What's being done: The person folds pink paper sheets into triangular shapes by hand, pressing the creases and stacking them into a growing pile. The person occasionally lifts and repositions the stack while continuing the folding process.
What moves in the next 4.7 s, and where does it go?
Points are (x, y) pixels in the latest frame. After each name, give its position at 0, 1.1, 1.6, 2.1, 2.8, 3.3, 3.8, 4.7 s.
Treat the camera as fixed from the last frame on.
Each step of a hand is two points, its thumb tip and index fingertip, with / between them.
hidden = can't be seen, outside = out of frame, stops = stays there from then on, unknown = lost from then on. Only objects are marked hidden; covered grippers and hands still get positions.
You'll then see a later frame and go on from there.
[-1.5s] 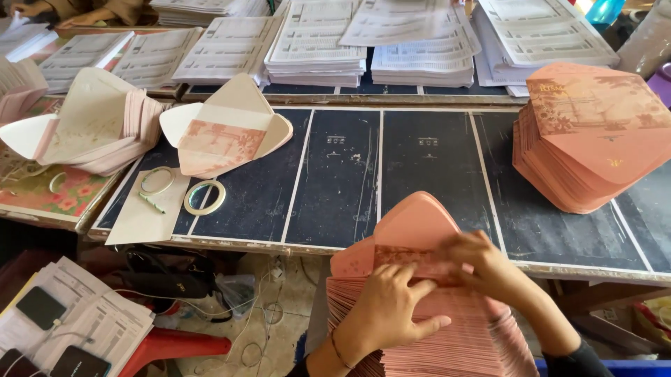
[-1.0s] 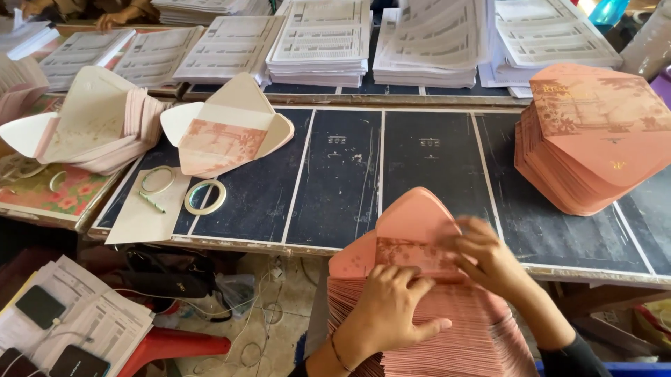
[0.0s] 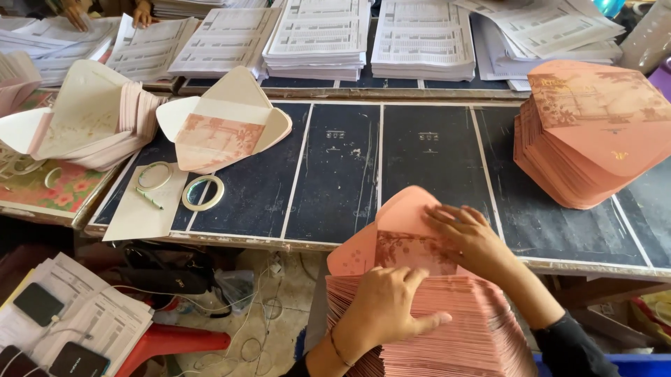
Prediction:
left hand: (450, 318)/(420, 284) (447, 312)/(432, 277) (446, 309)/(429, 274) (447, 311)/(428, 266) (450, 307)/(426, 280) (448, 309)/(426, 272) (451, 313)/(431, 279) (449, 309)/(427, 274)
right hand: (436, 245)/(424, 213) (439, 265)/(428, 253) (445, 250)/(432, 242) (439, 241)/(447, 252) (436, 224)/(454, 237) (440, 233)/(436, 219) (445, 255)/(430, 262) (439, 244)/(427, 232)

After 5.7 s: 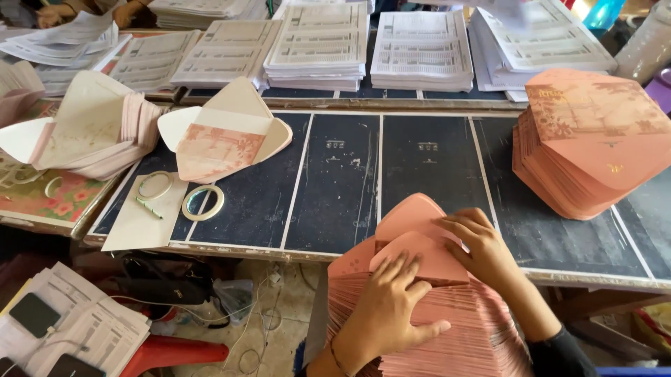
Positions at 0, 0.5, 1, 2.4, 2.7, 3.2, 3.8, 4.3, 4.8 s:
left hand: (447, 326)/(431, 287) (448, 325)/(428, 282) (449, 326)/(420, 300) (448, 322)/(430, 278) (450, 319)/(429, 281) (451, 321)/(429, 270) (452, 320)/(426, 272) (450, 323)/(429, 271) (452, 322)/(446, 256)
right hand: (445, 239)/(436, 220) (437, 231)/(447, 248) (434, 255)/(458, 266) (446, 245)/(435, 230) (433, 270)/(415, 249) (445, 258)/(417, 236) (441, 255)/(420, 232) (436, 242)/(427, 220) (449, 221)/(433, 207)

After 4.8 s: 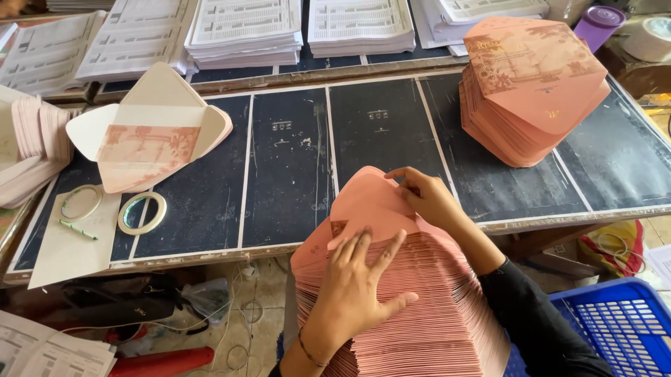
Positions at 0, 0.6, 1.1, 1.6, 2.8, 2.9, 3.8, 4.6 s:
stack of pink envelope sheets: (394, 281) (394, 288) (393, 288) (395, 295) (390, 258) (389, 259) (386, 258) (299, 240)
left hand: (416, 296)/(403, 230) (422, 311)/(401, 227) (423, 304)/(389, 239) (419, 298)/(382, 240) (409, 302)/(416, 247) (423, 322)/(420, 239) (330, 253)/(346, 216) (265, 291)/(218, 234)
right hand: (406, 191)/(388, 180) (392, 228)/(371, 210) (397, 253)/(379, 241) (392, 235)/(395, 251) (402, 202)/(393, 201) (402, 198)/(395, 199) (479, 225)/(469, 232) (363, 297)/(352, 276)

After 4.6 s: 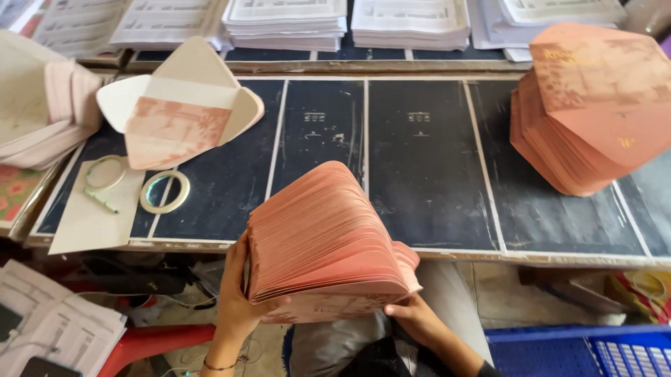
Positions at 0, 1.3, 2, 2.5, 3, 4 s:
stack of pink envelope sheets: (325, 243) (418, 133) (437, 120) (443, 224) (426, 271) outside
left hand: (287, 296)/(244, 229) (401, 145)/(355, 59) (429, 110)/(398, 74) (375, 216)/(362, 184) (402, 271)/(368, 241) outside
right hand: (384, 310)/(372, 284) (440, 109)/(455, 51) (460, 119)/(498, 88) (481, 242)/(528, 228) (443, 267)/(492, 252) outside

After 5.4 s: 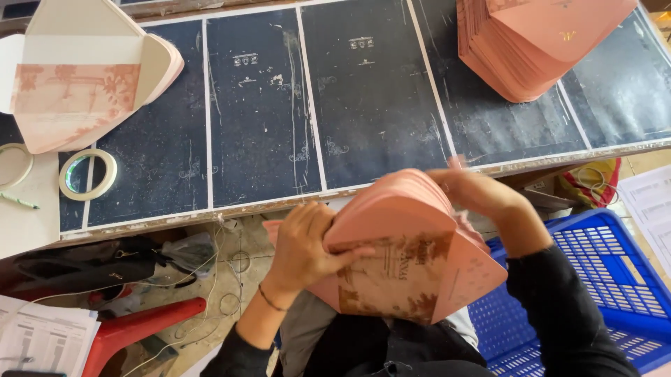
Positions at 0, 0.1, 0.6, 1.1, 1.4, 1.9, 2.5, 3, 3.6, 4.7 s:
stack of pink envelope sheets: (393, 246) (385, 229) (368, 217) (362, 201) (364, 207) (362, 208) (361, 213) (366, 225) (364, 223) (366, 235)
left hand: (371, 252)/(334, 231) (368, 227)/(334, 202) (359, 247)/(347, 228) (395, 304)/(403, 267) (393, 328)/(400, 294) (382, 265)/(386, 281) (402, 281)/(396, 298) (406, 304)/(399, 285) (403, 302)/(412, 279) (401, 304)/(396, 313)
right hand: (437, 186)/(408, 181) (480, 213)/(417, 154) (398, 224)/(436, 141) (392, 214)/(395, 161) (393, 232)/(390, 176) (408, 225)/(386, 165) (397, 241)/(377, 198) (417, 272)/(390, 242) (407, 235)/(378, 181) (447, 241)/(402, 230)

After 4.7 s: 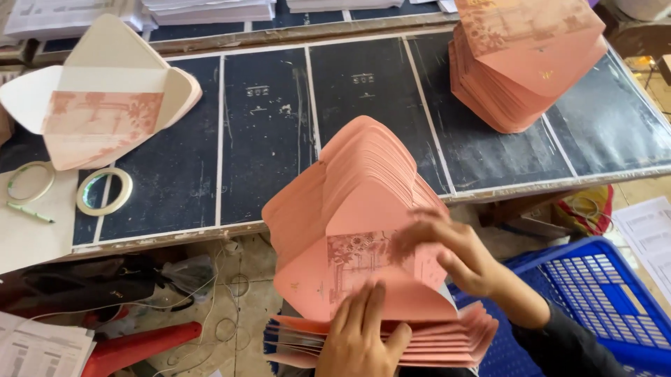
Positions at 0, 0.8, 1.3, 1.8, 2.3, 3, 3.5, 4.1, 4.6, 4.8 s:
left hand: (400, 320)/(396, 328) (391, 327)/(397, 318) (402, 317)/(403, 304) (399, 318)/(401, 312) (398, 322)/(404, 313) (399, 317)/(419, 285) (388, 318)/(408, 284) (398, 336)/(390, 310) (394, 328)/(403, 300) (392, 316)/(389, 312)
right hand: (441, 254)/(400, 246) (424, 259)/(392, 241) (407, 226)/(400, 199) (403, 217)/(397, 200) (397, 256)/(382, 215) (397, 235)/(383, 187) (397, 253)/(382, 199) (431, 263)/(395, 228) (391, 235)/(387, 183) (395, 269)/(379, 218)

